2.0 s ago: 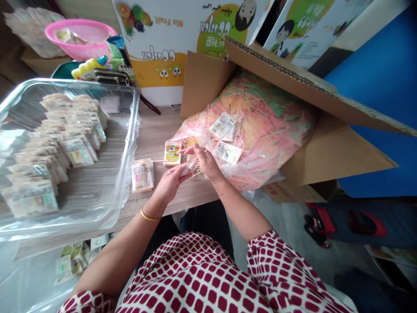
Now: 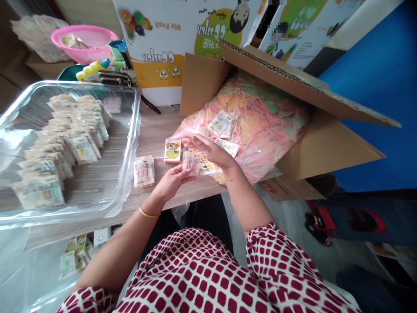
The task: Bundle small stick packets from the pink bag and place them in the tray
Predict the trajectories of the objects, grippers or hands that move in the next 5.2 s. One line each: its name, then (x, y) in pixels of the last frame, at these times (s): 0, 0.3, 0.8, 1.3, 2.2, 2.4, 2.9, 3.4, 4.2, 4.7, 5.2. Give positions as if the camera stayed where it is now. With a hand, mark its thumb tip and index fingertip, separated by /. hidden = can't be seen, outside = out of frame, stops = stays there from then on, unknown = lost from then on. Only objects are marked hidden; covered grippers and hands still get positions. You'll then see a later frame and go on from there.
small clear stick packet: (191, 163) (188, 165) (140, 168) stops
small clear stick packet: hidden hidden hidden hidden (189, 164) (175, 180) (172, 184) (161, 185) (161, 184) (159, 184) (154, 183)
small bunch of colored sticks: hidden hidden hidden (177, 165) (177, 165) (177, 165) (177, 165) (177, 165) (177, 165) (171, 177) (175, 170)
left hand: (193, 170)/(196, 165) (190, 173)/(193, 166) (165, 192)/(158, 176) (166, 188)/(148, 172) (174, 175)/(172, 162) (176, 178)/(177, 179) (170, 182)/(171, 184) (157, 184)/(159, 184) (157, 185)/(159, 185) (157, 184)/(157, 185) (152, 184)/(152, 185)
right hand: (191, 139)/(179, 143) (190, 147)/(183, 145) (148, 161)/(147, 162) (179, 141)/(179, 142) (196, 153)/(197, 159) (195, 166)/(189, 164) (192, 155)/(192, 155) (196, 164)/(192, 155) unknown

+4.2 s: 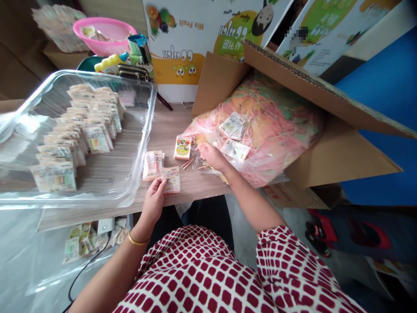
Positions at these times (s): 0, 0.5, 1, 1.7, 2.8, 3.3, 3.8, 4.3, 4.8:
small clear stick packet: (171, 179) (169, 179) (164, 177) (163, 177) (181, 167) (191, 163) (184, 159) (191, 153) (190, 155)
small bunch of colored sticks: (188, 163) (181, 173) (185, 166) (191, 157) (206, 154) (204, 154) (210, 150) (212, 145) (205, 151)
left hand: (167, 180)/(168, 180) (167, 179)/(166, 179) (163, 178)/(162, 180) (161, 179)/(162, 180) (180, 163)/(181, 161) (190, 162)/(190, 159) (184, 160)/(185, 158) (191, 157)/(191, 158) (190, 158)/(191, 158)

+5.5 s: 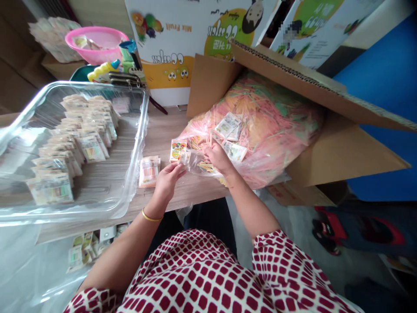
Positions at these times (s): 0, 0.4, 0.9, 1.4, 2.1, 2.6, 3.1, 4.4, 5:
small clear stick packet: (187, 159) (189, 161) (196, 161) (198, 162) (195, 159) (194, 158) (195, 160) (194, 170) (166, 166)
small bunch of colored sticks: (202, 150) (192, 155) (206, 143) (200, 155) (200, 153) (198, 155) hidden hidden hidden
left hand: (184, 164)/(183, 164) (187, 162)/(189, 162) (192, 164)/(194, 163) (193, 165)/(196, 164) (192, 160)/(196, 160) (192, 161)/(195, 160) (192, 162)/(195, 163) (197, 175)/(200, 169) (168, 186)/(168, 186)
right hand: (199, 143)/(199, 147) (191, 156)/(195, 157) (220, 116)/(210, 137) (209, 128)/(204, 148) (204, 135)/(189, 145) (199, 141)/(184, 144) (205, 137)/(189, 139) (199, 151)/(186, 147) (166, 159)/(166, 161)

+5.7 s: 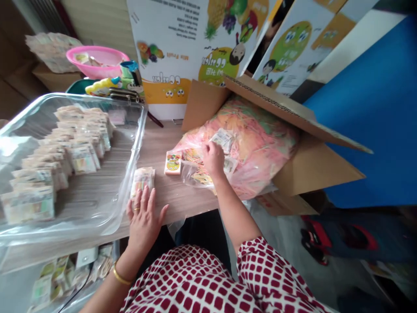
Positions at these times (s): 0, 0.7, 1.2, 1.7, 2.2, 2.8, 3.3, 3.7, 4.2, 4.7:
small clear stick packet: hidden (237, 129) (243, 129) (181, 184) (177, 183) (169, 181) (163, 183) (166, 184) (172, 179) (182, 172)
left hand: (167, 206)/(157, 188) (180, 196)/(183, 181) (199, 192)/(192, 178) (184, 181)/(181, 183) (175, 181)/(177, 179) (166, 179)/(167, 182) (160, 180)/(162, 182) (164, 182)/(166, 182) (170, 178)/(174, 178) (183, 173)/(183, 174)
right hand: (207, 144)/(205, 146) (244, 127)/(241, 132) (247, 129)/(240, 135) (195, 162)/(191, 161) (191, 159)/(189, 157) (200, 155)/(197, 152) unknown

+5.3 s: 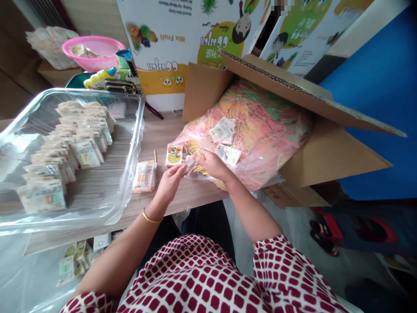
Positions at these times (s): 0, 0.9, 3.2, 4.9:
small clear stick packet: (189, 163) (193, 163) (143, 172) hidden
stack of filled stick packets: (144, 177) (144, 177) (144, 177) (153, 192)
left hand: (187, 165)/(189, 163) (189, 165)/(192, 164) (166, 196)/(155, 180) unknown
right hand: (194, 153)/(199, 159) (195, 146)/(185, 151) (172, 142)/(174, 138) (149, 208)/(144, 173)

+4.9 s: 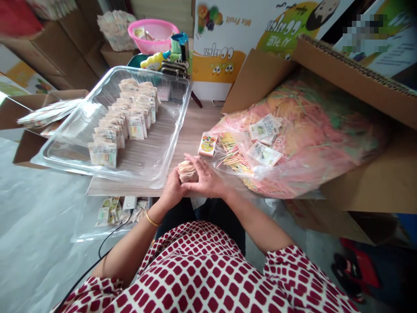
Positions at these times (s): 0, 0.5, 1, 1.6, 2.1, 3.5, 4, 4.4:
stack of filled stick packets: (188, 172) (191, 180) (131, 128) (133, 139) (124, 132) (132, 137) stops
small clear stick packet: hidden hidden hidden hidden hidden (274, 119) (223, 197) (207, 199)
right hand: (182, 185)/(183, 153) (197, 179)/(191, 172) (127, 122)/(126, 112) (123, 131)/(122, 116) (127, 147)/(128, 150) (291, 123)/(285, 125) (228, 192)/(229, 194) (233, 173)/(228, 172)

